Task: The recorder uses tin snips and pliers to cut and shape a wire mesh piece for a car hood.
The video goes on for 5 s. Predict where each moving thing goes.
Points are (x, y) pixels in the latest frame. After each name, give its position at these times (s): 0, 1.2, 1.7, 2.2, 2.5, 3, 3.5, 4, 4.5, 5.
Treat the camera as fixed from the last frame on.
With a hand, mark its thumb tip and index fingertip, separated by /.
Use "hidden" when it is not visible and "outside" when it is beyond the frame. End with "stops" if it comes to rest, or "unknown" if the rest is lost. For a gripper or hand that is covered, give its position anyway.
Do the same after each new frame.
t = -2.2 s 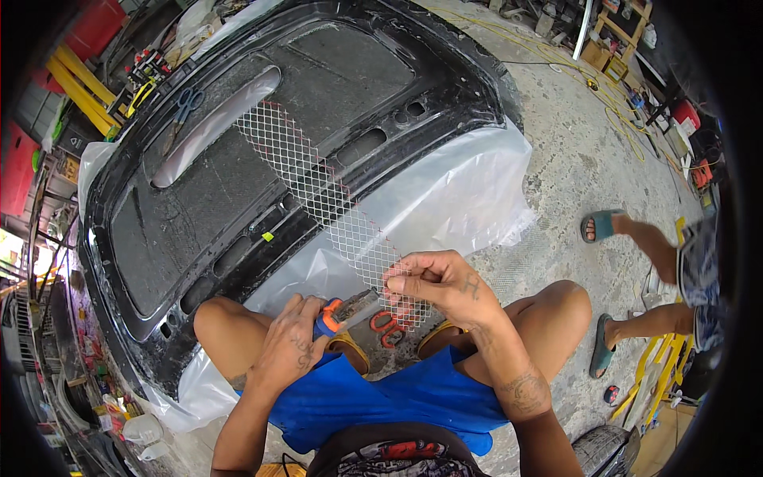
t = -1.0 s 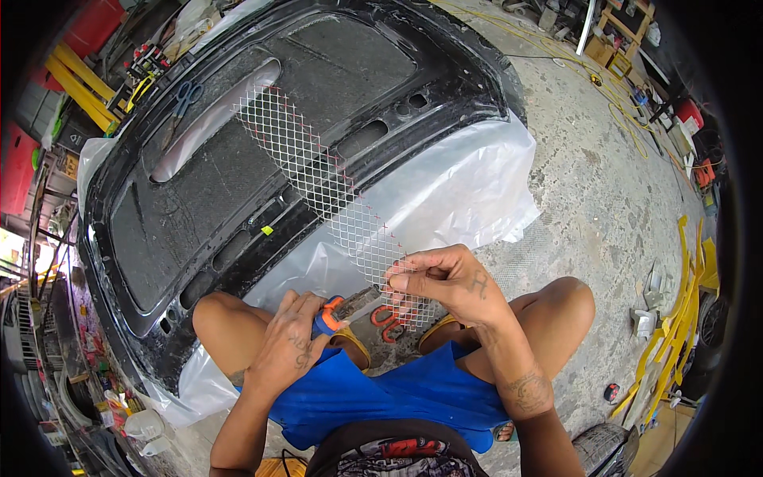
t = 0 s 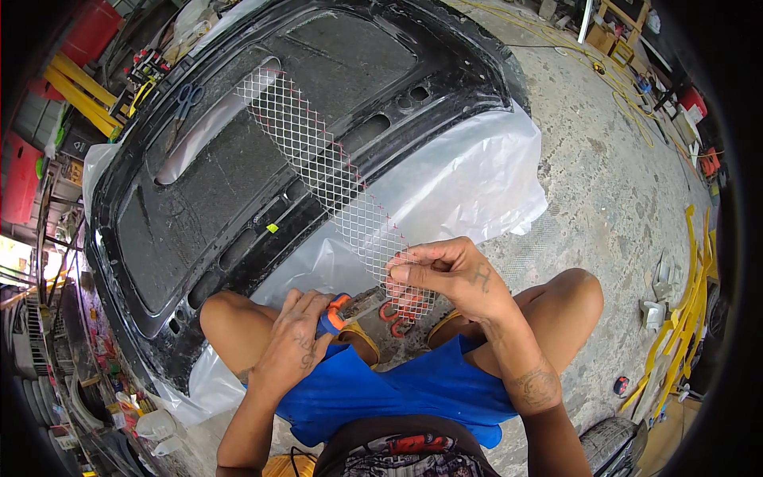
wire mesh strip: (335, 187) (345, 185) (337, 194) (319, 197) (372, 126) (458, 100) (405, 121) (360, 136) (353, 152) (346, 154)
pliers with blue and orange handles: (339, 312) (341, 312) (341, 315) (334, 311) (330, 304) (349, 280) (327, 282) (327, 289) (323, 294) (322, 295)
left hand: (335, 330)/(331, 301) (328, 333)/(333, 296) (331, 334)/(333, 303) (339, 325)/(324, 303) (323, 323)/(322, 292) (360, 294)/(336, 281) (311, 309)/(314, 275) (310, 313)/(318, 277) (305, 316)/(313, 281) (307, 317)/(311, 286)
right hand: (400, 274)/(387, 263) (400, 268)/(390, 258) (396, 269)/(385, 257) (393, 279)/(384, 274) (410, 249)/(397, 243) (405, 210)/(392, 205) (415, 240)/(401, 233) (401, 253)/(390, 246) (400, 261)/(387, 252) (400, 268)/(387, 259)

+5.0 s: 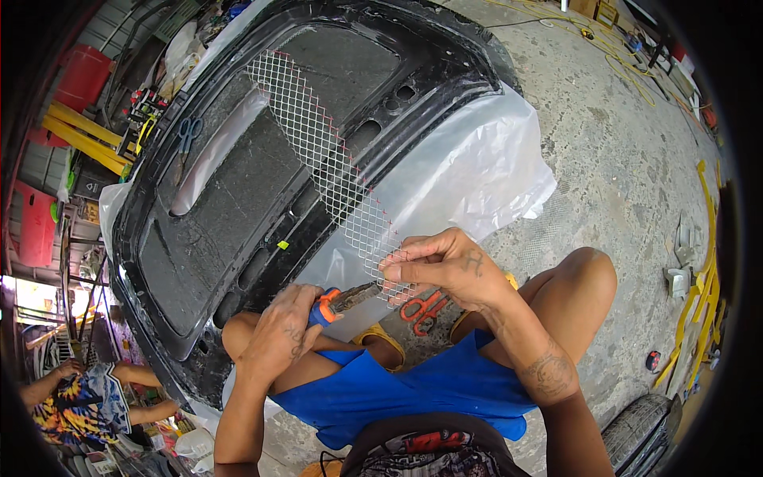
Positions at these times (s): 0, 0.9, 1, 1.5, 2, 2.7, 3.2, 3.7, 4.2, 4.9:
right hand: (393, 271)/(381, 263) (396, 270)/(384, 261) (396, 271)/(384, 263) (396, 265)/(386, 259) (392, 270)/(382, 265) (392, 282)/(381, 269) stops

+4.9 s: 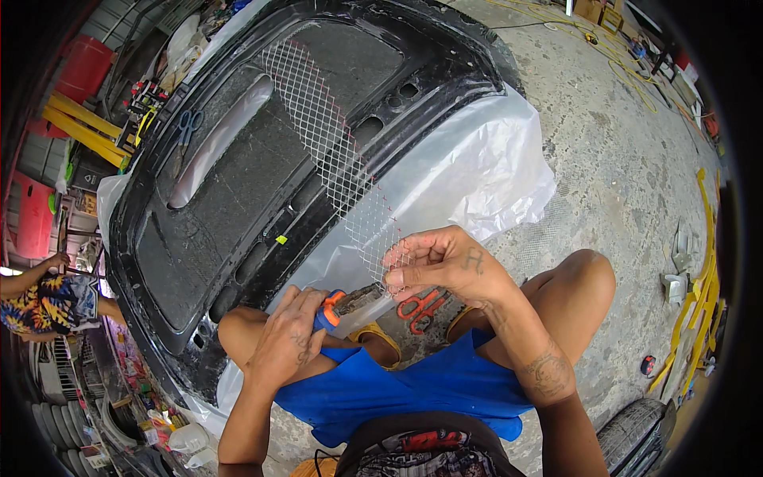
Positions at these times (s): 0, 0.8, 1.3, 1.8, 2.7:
wire mesh strip: (336, 162) (330, 175) (343, 167) (360, 162) (314, 213)
pliers with blue and orange handles: (335, 308) (335, 316) (322, 295) (321, 278) hidden
left hand: (321, 330)/(325, 296) (322, 337)/(327, 304) (328, 312)/(316, 290) (303, 298)/(299, 268) (347, 408)/(344, 413)
right hand: (395, 279)/(385, 263) (393, 281)/(383, 269) (391, 273)/(378, 262) (391, 271)/(379, 260) (379, 199)/(370, 200)

